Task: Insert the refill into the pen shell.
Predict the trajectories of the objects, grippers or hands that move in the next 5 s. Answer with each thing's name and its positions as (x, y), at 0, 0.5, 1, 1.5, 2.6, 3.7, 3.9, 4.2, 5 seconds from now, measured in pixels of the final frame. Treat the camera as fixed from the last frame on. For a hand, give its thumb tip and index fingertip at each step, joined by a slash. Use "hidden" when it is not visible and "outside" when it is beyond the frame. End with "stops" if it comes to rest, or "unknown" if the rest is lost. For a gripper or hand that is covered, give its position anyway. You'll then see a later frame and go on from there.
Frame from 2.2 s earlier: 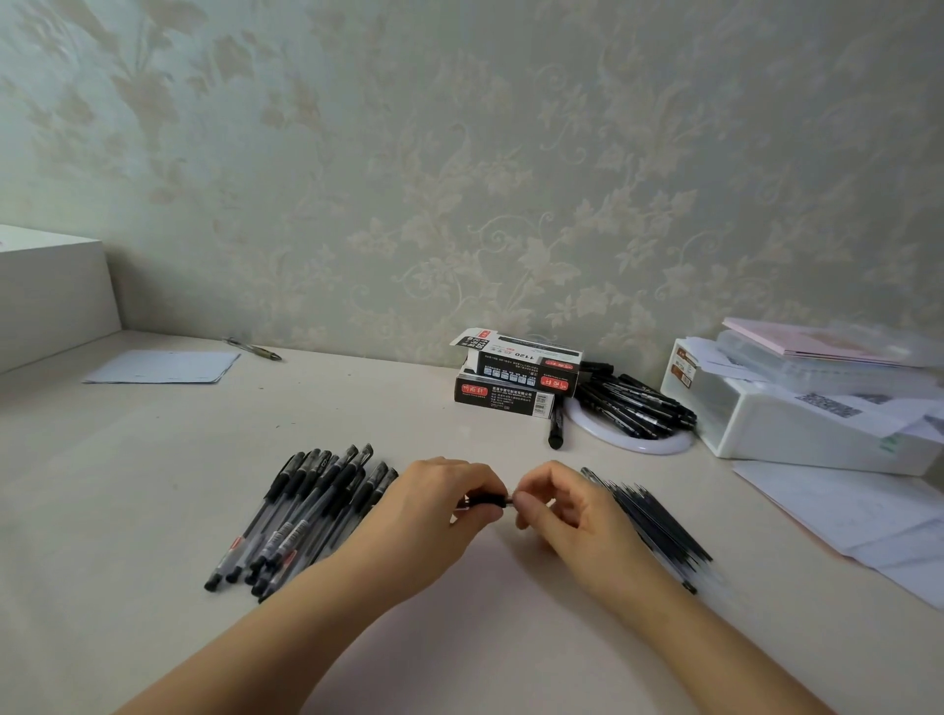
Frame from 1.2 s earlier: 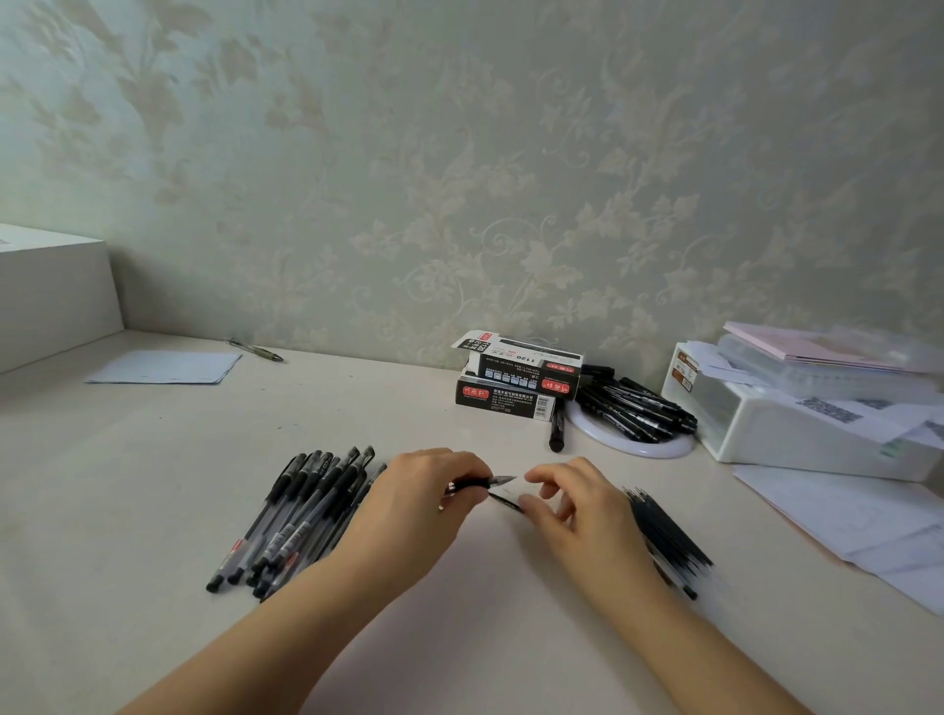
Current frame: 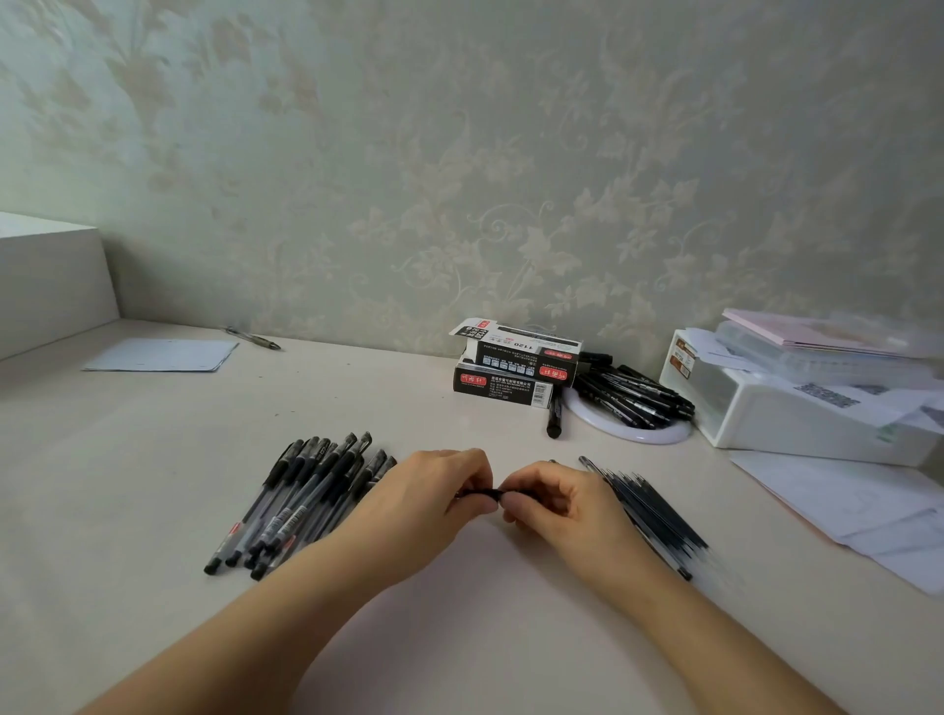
black gel pen: (472, 494) (475, 487) (372, 438) (364, 461) hidden hidden hidden hidden hidden
black pen cap: (503, 495) (498, 489) (395, 426) (379, 452) hidden hidden hidden hidden hidden
black gel pen: hidden hidden hidden hidden (542, 490) (487, 476) (471, 481) (454, 455) (473, 487)
black pen cap: hidden hidden hidden hidden (547, 411) (505, 468) (498, 466) (505, 462) (505, 502)
silver cone pen tip: hidden hidden hidden hidden hidden hidden hidden (471, 446) (505, 484)
left hand: (498, 492)/(486, 493) (500, 483)/(490, 484) (383, 425)/(377, 429) (365, 451)/(367, 440) (506, 463)/(490, 484) (510, 470)/(479, 496) (512, 472)/(459, 494) (489, 442)/(446, 461) (504, 489)/(501, 479)
right hand: (501, 501)/(495, 498) (505, 496)/(497, 492) (516, 474)/(510, 464) (514, 483)/(506, 475) (540, 437)/(532, 465) (514, 462)/(509, 477) (514, 462)/(512, 475) (515, 471)/(521, 473) (501, 472)/(501, 494)

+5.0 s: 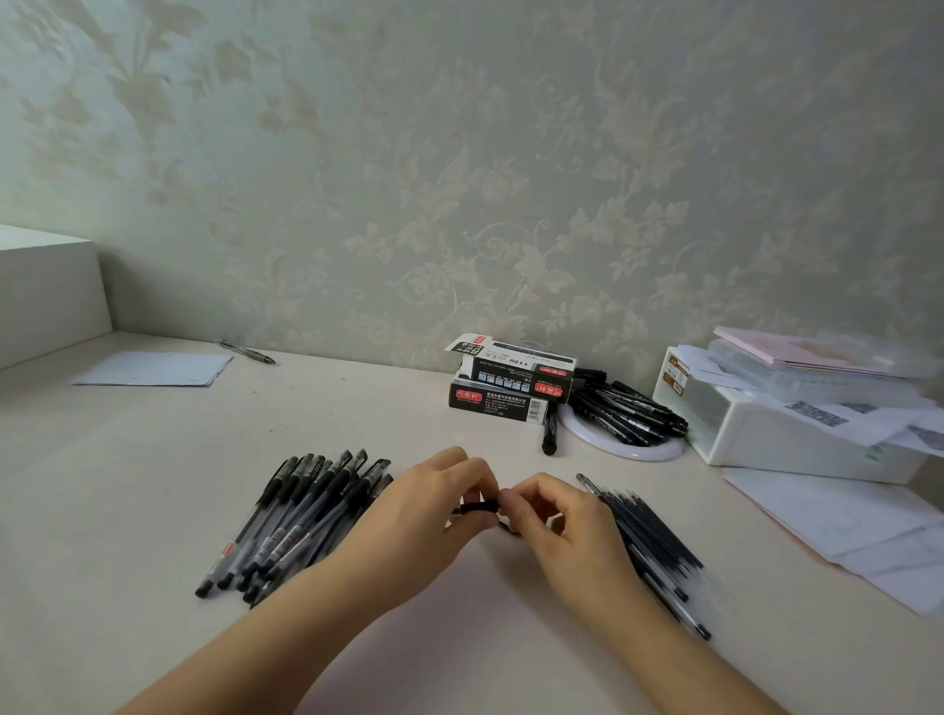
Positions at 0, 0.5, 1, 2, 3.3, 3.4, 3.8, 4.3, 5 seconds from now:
black gel pen: (469, 507) (475, 497) (476, 499) (469, 492) (460, 484) (454, 483) (380, 474) (387, 506) (443, 483)
silver cone pen tip: (501, 504) (498, 499) (504, 499) hidden (529, 520) stops
thin black ink refill: hidden hidden hidden (514, 483) (600, 457) (623, 500) (624, 488) hidden hidden
thin black ink refill: hidden hidden hidden hidden hidden hidden (360, 577) (366, 583) (480, 513)
left hand: (501, 509)/(497, 499) (492, 490)/(488, 500) (496, 493)/(491, 501) (482, 480)/(506, 477) (480, 475)/(503, 464) (471, 472)/(491, 458) (385, 469)/(369, 484) (382, 538)/(363, 521) (487, 483)/(475, 500)
right hand: (498, 491)/(497, 514) (499, 496)/(499, 481) (503, 488)/(501, 499) (554, 468)/(548, 476) (627, 438)/(616, 444) (621, 438)/(615, 448) (643, 483)/(636, 503) (559, 473)/(559, 486) (479, 506)/(469, 524)

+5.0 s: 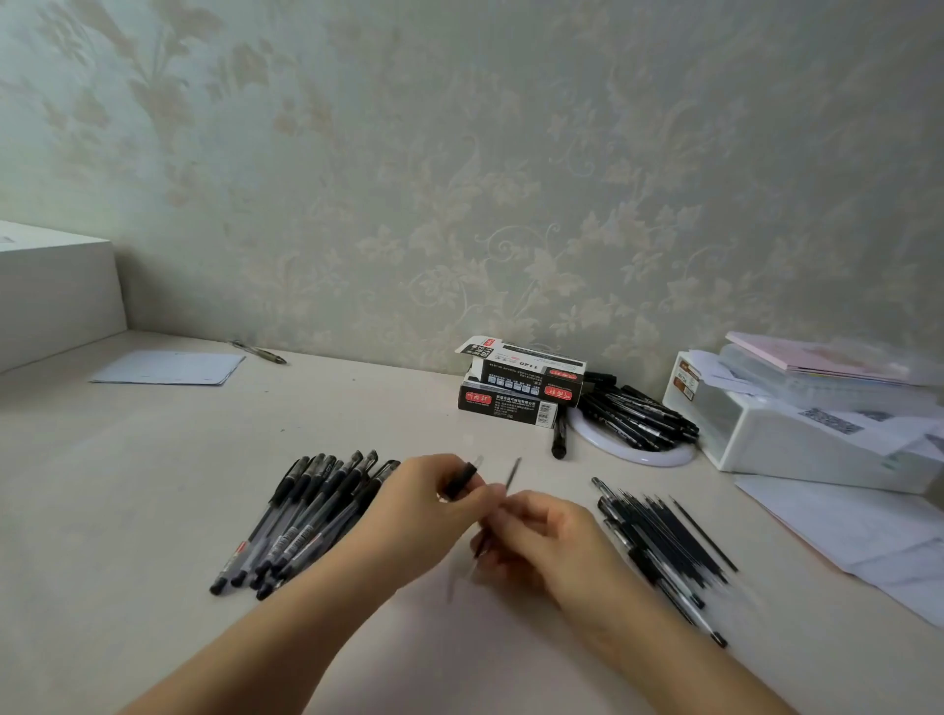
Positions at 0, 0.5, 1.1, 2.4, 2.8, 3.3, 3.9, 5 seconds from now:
black gel pen: (454, 485) (471, 501) (476, 500) (473, 511) (479, 510) (482, 514) (482, 515) (453, 489)
silver cone pen tip: (540, 523) (540, 523) (540, 523) (512, 504) (519, 511) (522, 515) (517, 516) (495, 490)
thin black ink refill: (491, 516) (581, 469) (573, 470) hidden hidden hidden hidden hidden
left hand: (498, 486)/(486, 503) (502, 491)/(519, 506) (510, 490)/(521, 504) (505, 508)/(509, 506) (505, 511)/(506, 513) (508, 513)/(513, 513) (507, 520)/(513, 521) (479, 485)/(483, 488)
right hand: (490, 509)/(480, 526) (577, 462)/(562, 469) (568, 463)/(554, 471) (511, 514)/(506, 500) (519, 490)/(516, 533) (519, 491)/(522, 524) (513, 504)/(516, 523) (499, 530)/(511, 526)

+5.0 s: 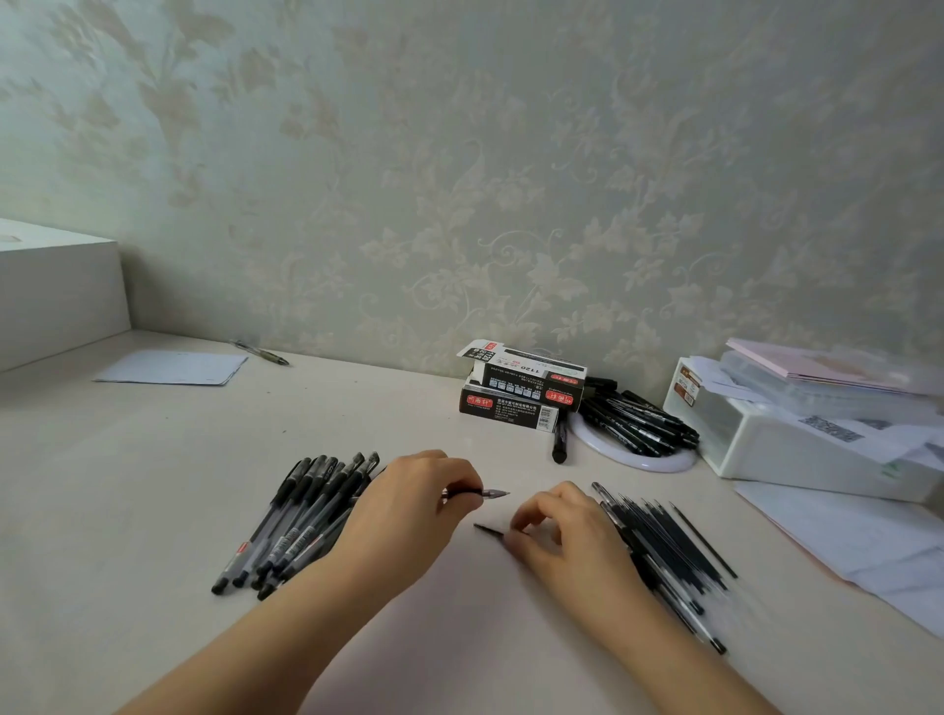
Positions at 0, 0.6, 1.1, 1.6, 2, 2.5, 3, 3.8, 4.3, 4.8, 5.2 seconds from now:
black gel pen: (454, 492) (463, 503) (479, 510) (430, 454) (336, 464) hidden hidden hidden hidden hidden hidden
black pen cap: (496, 532) (504, 507) (507, 514) (458, 442) (348, 450) hidden hidden hidden hidden hidden hidden
black gel pen: (671, 597) (671, 597) (671, 597) (671, 597) (671, 597) (622, 560) (580, 528) (483, 513) (461, 498) (468, 499) (483, 510)
black pen cap: hidden hidden hidden hidden hidden hidden hidden (508, 499) (512, 479) (524, 522) (523, 542)
silver cone pen tip: hidden hidden hidden hidden hidden hidden hidden hidden (484, 484) (501, 491) (517, 512)
left hand: (481, 488)/(484, 491) (494, 500)/(500, 503) (498, 507)/(507, 511) (441, 443)/(444, 443) (331, 448)/(331, 452) (351, 436)/(338, 435) (518, 523)/(519, 527) (518, 499)/(489, 543) (523, 487)/(436, 518) (481, 490)/(474, 495) (509, 504)/(507, 508)
right hand: (499, 534)/(511, 530) (515, 507)/(506, 499) (513, 518)/(507, 507) (514, 495)/(517, 470) (515, 510)/(509, 494) (568, 503)/(585, 488) (566, 515)/(571, 522) (518, 494)/(508, 500) (536, 479)/(526, 481) (529, 525)/(530, 517) (515, 498)/(515, 516)

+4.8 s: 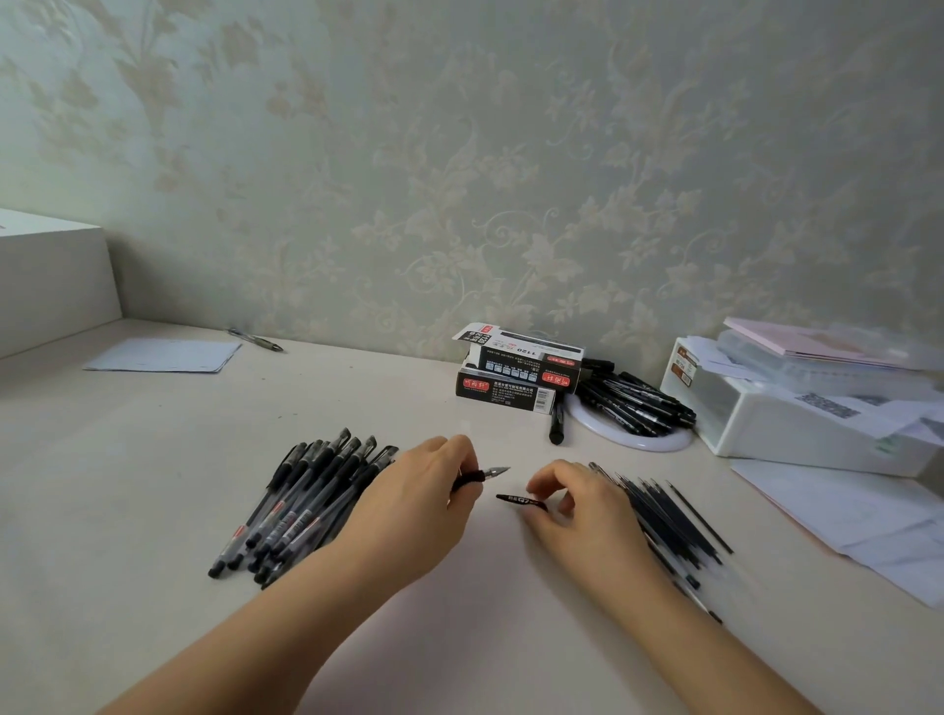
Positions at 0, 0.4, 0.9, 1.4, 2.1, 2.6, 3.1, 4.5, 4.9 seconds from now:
black gel pen: (463, 479) (479, 489) (489, 482) (492, 484) (478, 476) (483, 469) (494, 480) (397, 489) (435, 446)
silver cone pen tip: (497, 472) (514, 492) (513, 482) (518, 484) (516, 520) (513, 528) stops
thin black ink refill: hidden hidden hidden hidden (501, 468) (513, 454) (527, 466) hidden hidden
thin black ink refill: hidden hidden hidden hidden hidden hidden hidden (371, 561) (457, 499)
left hand: (478, 471)/(470, 476) (505, 484)/(503, 488) (500, 473)/(504, 485) (503, 477)/(507, 490) (477, 469)/(507, 458) (487, 470)/(522, 448) (505, 485)/(539, 449) (387, 504)/(371, 496) (467, 470)/(455, 485)
right hand: (526, 505)/(527, 497) (512, 479)/(512, 497) (511, 475)/(513, 471) (516, 472)/(519, 482) (518, 514)/(510, 514) (516, 477)/(509, 479) (542, 454)/(527, 457) (547, 476)/(546, 489) (493, 482)/(485, 493)

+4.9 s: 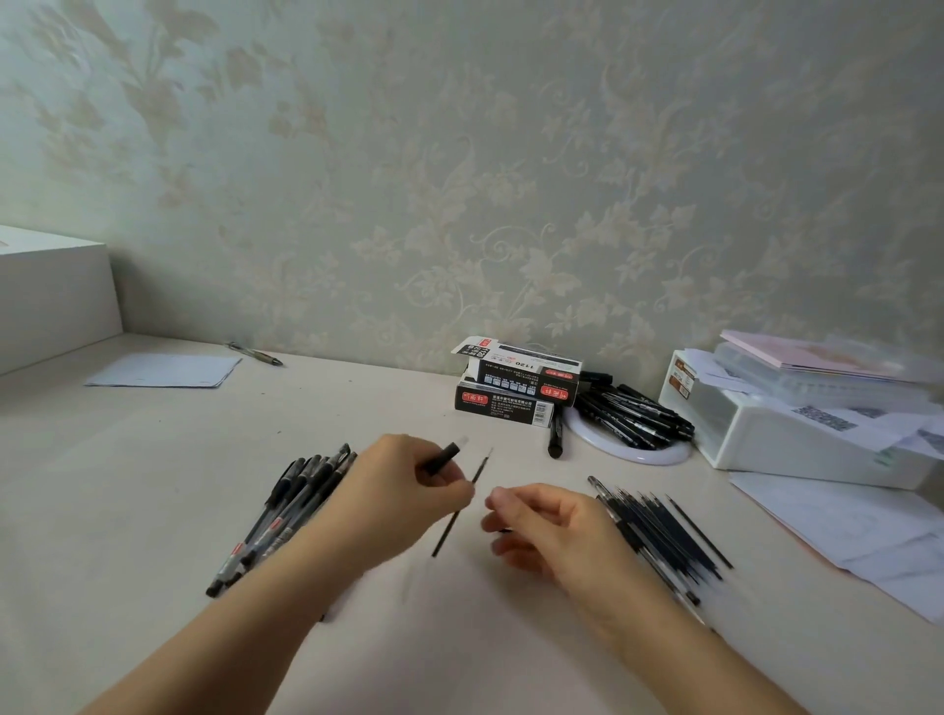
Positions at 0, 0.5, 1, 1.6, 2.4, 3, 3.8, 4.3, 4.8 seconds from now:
black gel pen: (434, 463) (466, 495) (470, 496) (473, 499) (473, 496) (479, 501) (473, 513) stops
silver cone pen tip: (511, 544) (511, 544) (511, 544) (511, 544) (519, 524) (521, 488) (505, 515) (510, 517) (518, 511)
thin black ink refill: (456, 515) (571, 465) (569, 467) (553, 469) (501, 485) (507, 492) hidden hidden hidden
left hand: (466, 486)/(454, 501) (492, 484)/(507, 493) (497, 481)/(515, 490) (499, 484)/(514, 495) (480, 489)/(510, 485) (486, 495)/(514, 495) (497, 512)/(505, 509) (502, 520)/(513, 518) (503, 513)/(509, 510)
right hand: (491, 498)/(484, 509) (612, 447)/(597, 459) (610, 448)/(593, 458) (590, 446)/(573, 459) (513, 515)/(515, 520) (527, 490)/(522, 483) (508, 521)/(505, 511) (508, 508)/(511, 520) (516, 491)/(519, 530)

